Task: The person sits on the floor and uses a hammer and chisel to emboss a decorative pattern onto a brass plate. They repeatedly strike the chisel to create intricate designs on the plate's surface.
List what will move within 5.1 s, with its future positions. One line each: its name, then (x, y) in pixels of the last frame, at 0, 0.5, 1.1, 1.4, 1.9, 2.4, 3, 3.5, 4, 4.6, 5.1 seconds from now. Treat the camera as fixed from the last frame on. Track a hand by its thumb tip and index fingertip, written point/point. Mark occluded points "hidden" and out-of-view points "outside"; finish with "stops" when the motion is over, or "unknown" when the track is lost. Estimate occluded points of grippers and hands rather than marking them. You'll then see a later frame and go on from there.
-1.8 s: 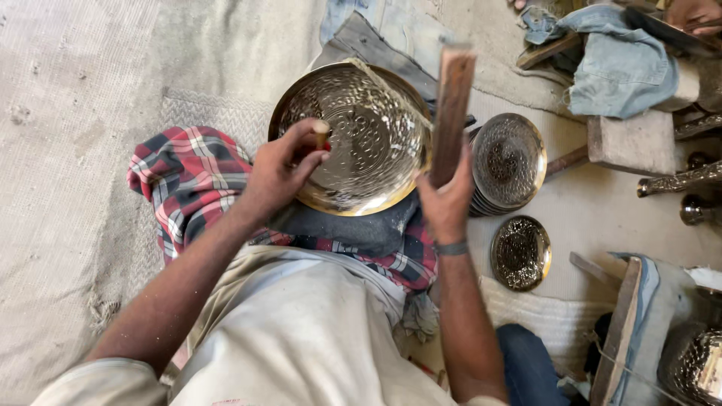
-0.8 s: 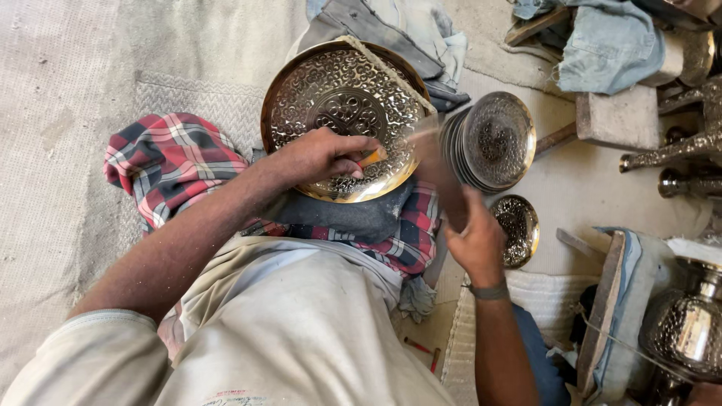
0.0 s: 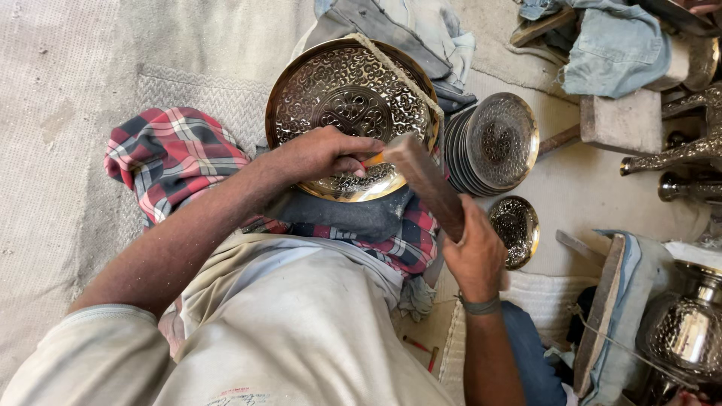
small orange-handled chisel: (369, 161) (364, 154) (361, 152) (363, 151) (366, 154) (366, 155) (364, 157) (362, 150) (358, 148) stops
wooden bar mallet: (437, 197) (449, 192) (485, 167) (462, 168) (507, 168) (487, 169) (452, 188) (460, 188) (436, 185) (476, 164) (447, 173)
left hand: (363, 174)/(385, 147) (362, 169)/(376, 137) (360, 167)/(374, 134) (358, 168)/(373, 137) (360, 169)/(377, 139) (358, 169)/(377, 140) (358, 168)/(380, 144) (358, 165)/(371, 134) (356, 162)/(370, 130) stops
right hand: (443, 228)/(461, 192) (450, 224)/(472, 187) (453, 204)/(480, 165) (458, 212)/(468, 171) (455, 201)/(476, 172) (446, 206)/(473, 174) (443, 227)/(465, 187) (447, 215)/(473, 176) (450, 220)/(467, 172) (443, 204)/(471, 160) (443, 215)/(456, 173)

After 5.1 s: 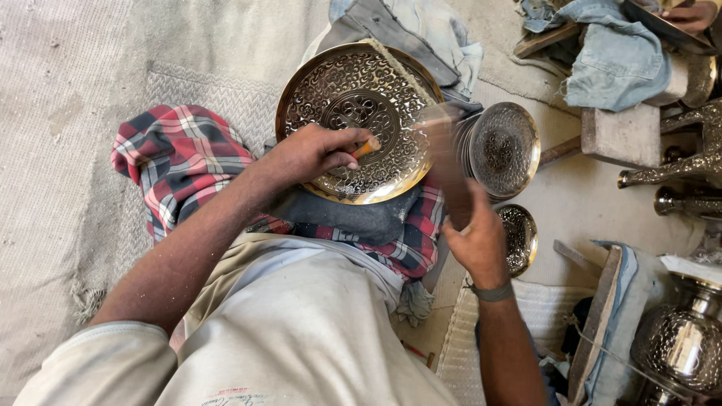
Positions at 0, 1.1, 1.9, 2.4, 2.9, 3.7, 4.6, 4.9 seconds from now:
small orange-handled chisel: (361, 151) (359, 151) (357, 155) (360, 156) (360, 158) (359, 157) (364, 166) (365, 165)
wooden bar mallet: (451, 180) (504, 167) (433, 194) (432, 184) (473, 174) (428, 188) (434, 194) (455, 186)
left hand: (359, 165)/(374, 137) (356, 168)/(370, 138) (352, 168)/(368, 142) (355, 173)/(370, 143) (355, 175)/(369, 145) (353, 172)/(370, 143) (360, 180)/(377, 149) (359, 181)/(378, 151)
right hand: (446, 221)/(460, 180) (452, 203)/(482, 166) (442, 231)/(456, 187) (439, 212)/(457, 172) (437, 213)/(457, 174) (433, 222)/(448, 180) (448, 228)/(464, 184) (442, 231)/(461, 187)

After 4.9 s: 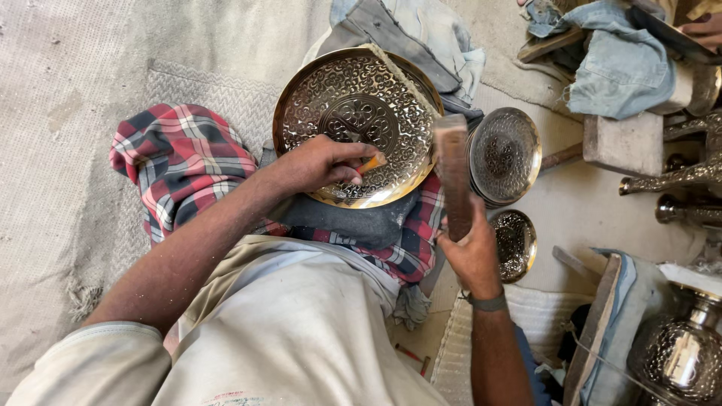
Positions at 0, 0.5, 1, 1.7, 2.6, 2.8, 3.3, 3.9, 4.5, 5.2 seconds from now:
small orange-handled chisel: (367, 166) (369, 168) (368, 166) (364, 161) (367, 153) (367, 155) (365, 158) (365, 154) (354, 150) (352, 149)
wooden bar mallet: (456, 189) (467, 189) (449, 190) (429, 200) (451, 186) (460, 194) (432, 205) (496, 199) (434, 181) (424, 190)
left hand: (361, 183)/(380, 153) (359, 181)/(381, 155) (360, 182)/(379, 153) (356, 171)/(376, 144) (359, 164)/(383, 143) (359, 164)/(383, 146) (356, 163)/(383, 146) (358, 167)/(380, 143) (347, 164)/(365, 135) (346, 163)/(366, 137)
right hand: (442, 235)/(462, 191) (443, 232)/(464, 194) (437, 228)/(458, 190) (433, 240)/(454, 198) (427, 226)/(457, 194) (434, 232)/(461, 202) (435, 237)/(454, 206) (436, 230)/(463, 201) (433, 212)/(454, 176) (433, 220)/(448, 186)

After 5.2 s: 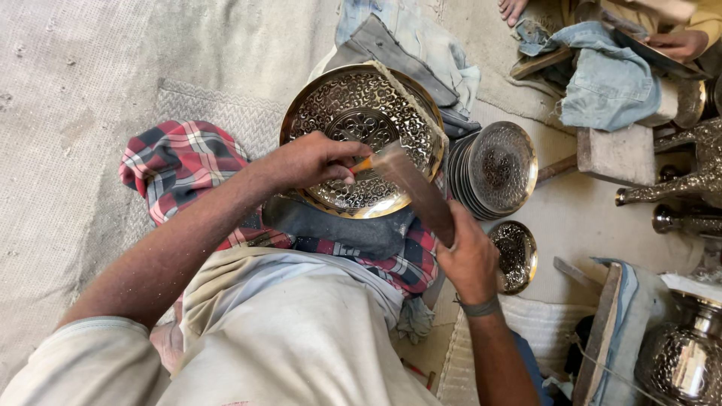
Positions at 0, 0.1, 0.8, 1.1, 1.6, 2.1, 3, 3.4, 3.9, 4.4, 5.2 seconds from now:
small orange-handled chisel: (359, 167) (358, 167) (319, 165) (323, 165) (323, 170) (321, 166) (314, 169) (316, 169) (322, 177) (318, 169) (369, 190)
wooden bar mallet: (429, 205) (449, 200) (487, 180) (464, 126) (427, 182) (419, 166) (413, 143) (396, 166) (424, 182) (415, 176) (443, 227)
left hand: (353, 180)/(372, 155) (353, 179)/(372, 154) (329, 180)/(316, 149) (327, 182)/(316, 152) (325, 180)/(319, 153) (323, 182)/(320, 154) (325, 181)/(309, 158) (326, 184)/(309, 157) (326, 185)/(311, 161) (327, 186)/(312, 159) (361, 205)/(379, 176)
right hand: (439, 234)/(452, 201) (441, 234)/(458, 202) (416, 202)/(455, 169) (423, 182)/(466, 122) (439, 197)/(421, 144) (452, 203)/(417, 153) (412, 182)/(415, 120) (431, 192)/(396, 143) (435, 190)/(398, 145) (447, 189)/(397, 146) (425, 258)/(443, 232)

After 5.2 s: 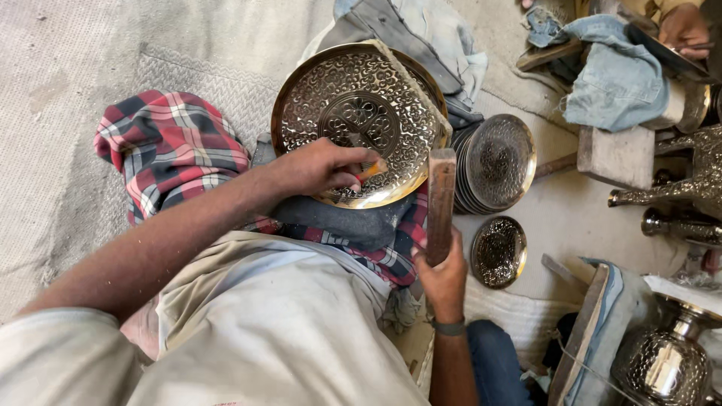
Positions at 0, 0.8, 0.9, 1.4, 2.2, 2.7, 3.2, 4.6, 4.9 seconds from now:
small orange-handled chisel: (368, 173) (374, 177) (375, 176) (373, 177) (328, 131) (306, 154) (304, 152) (289, 143) (343, 160)
wooden bar mallet: (440, 217) (468, 221) (441, 221) (444, 222) (490, 222) (415, 118) (394, 129) (403, 150) (420, 192)
left hand: (359, 188)/(379, 158) (364, 187)/(388, 167) (364, 184)/(389, 165) (363, 187)/(389, 166) (336, 158)/(336, 121) (317, 171)/(299, 144) (316, 170)/(300, 142) (311, 157)/(294, 129) (340, 173)/(352, 141)
right hand: (418, 247)/(440, 221) (436, 248)/(455, 219) (438, 249)/(455, 218) (435, 254)/(456, 225) (423, 233)/(458, 212) (409, 162)/(431, 99) (433, 161)/(401, 105) (432, 194)/(425, 129) (428, 233)/(450, 182)

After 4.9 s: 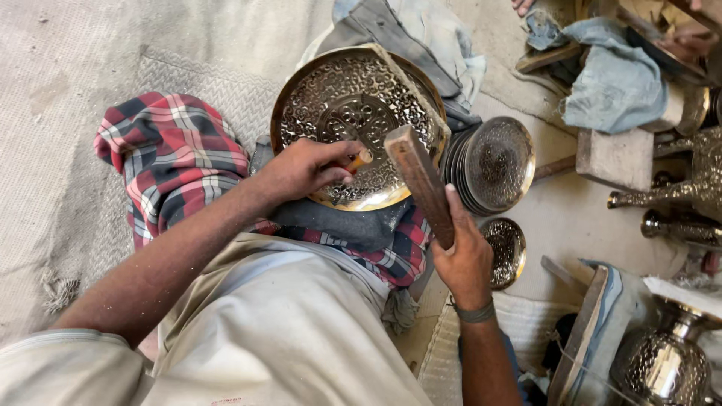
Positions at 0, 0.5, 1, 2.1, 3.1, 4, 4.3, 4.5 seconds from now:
small orange-handled chisel: (354, 165) (355, 164) (352, 162) (358, 159) (359, 159) (340, 147) (339, 153) (341, 155)
wooden bar mallet: (429, 197) (429, 201) (441, 195) (493, 189) (455, 201) (446, 148) (444, 174) (447, 180)
left hand: (351, 178)/(363, 146) (352, 178)/(363, 149) (350, 177)/(366, 148) (355, 176)/(366, 146) (354, 176)/(370, 145) (343, 162)/(334, 131) stops
right hand: (436, 238)/(459, 188) (440, 232)/(463, 182) (444, 239)/(464, 186) (450, 224)/(500, 183) (453, 239)/(469, 190) (438, 189)/(456, 132) (454, 197)/(440, 132) (459, 200)/(436, 138)

